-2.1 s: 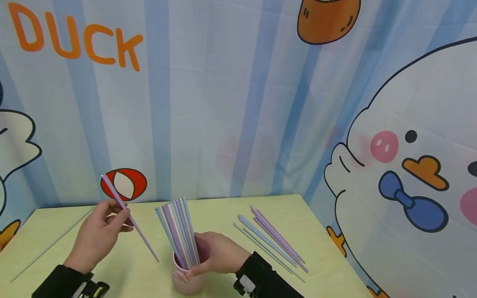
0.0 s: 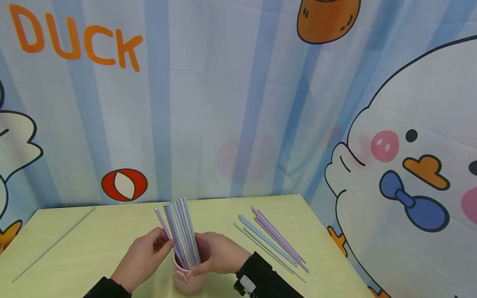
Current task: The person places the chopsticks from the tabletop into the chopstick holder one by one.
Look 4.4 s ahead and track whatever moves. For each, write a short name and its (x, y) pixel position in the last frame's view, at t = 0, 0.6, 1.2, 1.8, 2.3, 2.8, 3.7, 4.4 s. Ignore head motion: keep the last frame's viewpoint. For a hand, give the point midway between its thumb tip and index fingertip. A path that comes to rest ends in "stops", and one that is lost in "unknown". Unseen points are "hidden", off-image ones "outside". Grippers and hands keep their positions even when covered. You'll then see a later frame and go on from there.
pale green chopstick: (54, 245) (54, 245) (54, 245) (58, 241) hidden hidden (105, 247) (127, 218)
left hand: (178, 234) (170, 239) (114, 225) (84, 227) unknown

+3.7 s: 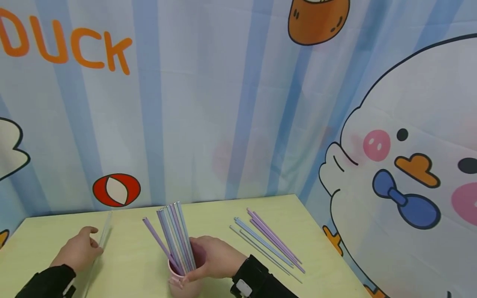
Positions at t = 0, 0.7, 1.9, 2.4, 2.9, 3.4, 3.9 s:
pale green chopstick: (97, 255) (118, 225) (148, 231) (160, 239) (164, 245) (169, 244) (169, 244)
left hand: (109, 234) (125, 209) (156, 221) (167, 233) (173, 242) (186, 247) (192, 250)
right hand: (184, 255) (185, 254) (183, 252) (183, 249) (193, 246) (201, 249) (201, 248)

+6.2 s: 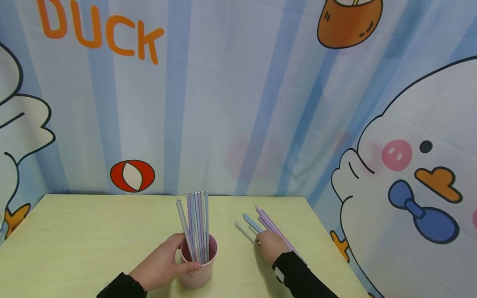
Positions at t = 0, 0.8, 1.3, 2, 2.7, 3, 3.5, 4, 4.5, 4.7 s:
pale green chopstick: hidden (246, 202) (232, 194) (216, 208) (211, 221) (210, 225) stops

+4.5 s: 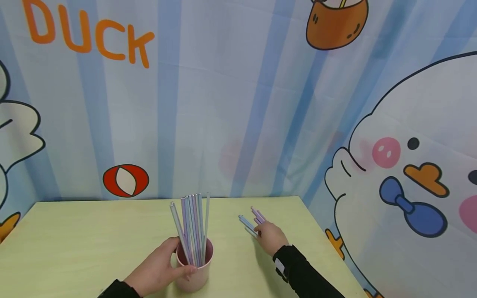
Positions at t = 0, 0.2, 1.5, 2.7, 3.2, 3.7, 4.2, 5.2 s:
pale green chopstick: (275, 256) (275, 256) (266, 256) (239, 210) (230, 198) (216, 214) (210, 226) (209, 231)
right hand: (254, 227) (257, 233) (249, 236) (239, 188) (236, 175) (222, 186) (215, 200) (213, 215)

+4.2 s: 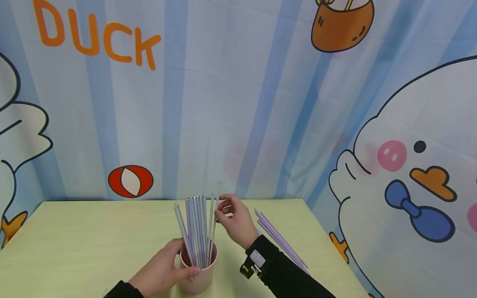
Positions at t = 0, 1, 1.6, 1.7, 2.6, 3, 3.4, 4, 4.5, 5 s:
light blue chopstick: (271, 245) (271, 245) (271, 245) (271, 245) (271, 245) (269, 248) (265, 253) (260, 252) (250, 236) (243, 215)
right hand: (219, 201) (217, 217) (249, 220) (254, 222) (260, 233) (257, 236) (253, 238) (249, 235) (243, 219) (241, 199)

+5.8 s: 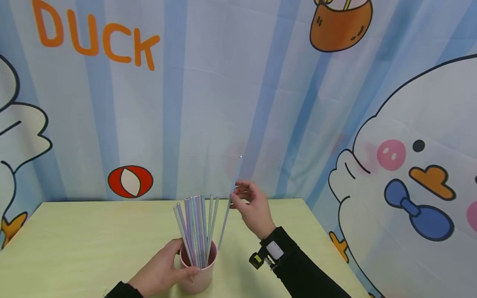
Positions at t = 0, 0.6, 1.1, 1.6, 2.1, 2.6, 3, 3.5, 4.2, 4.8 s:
light blue chopstick: (230, 204) (219, 218) (215, 226) (214, 233) stops
light blue chopstick: (271, 242) (271, 242) (271, 242) (271, 242) (271, 242) (271, 242) (271, 242) (271, 242) (267, 247) (260, 253)
right hand: (233, 187) (223, 201) (218, 213) (216, 222) (219, 224) (246, 222) (260, 230) (260, 233) (257, 236) (251, 239)

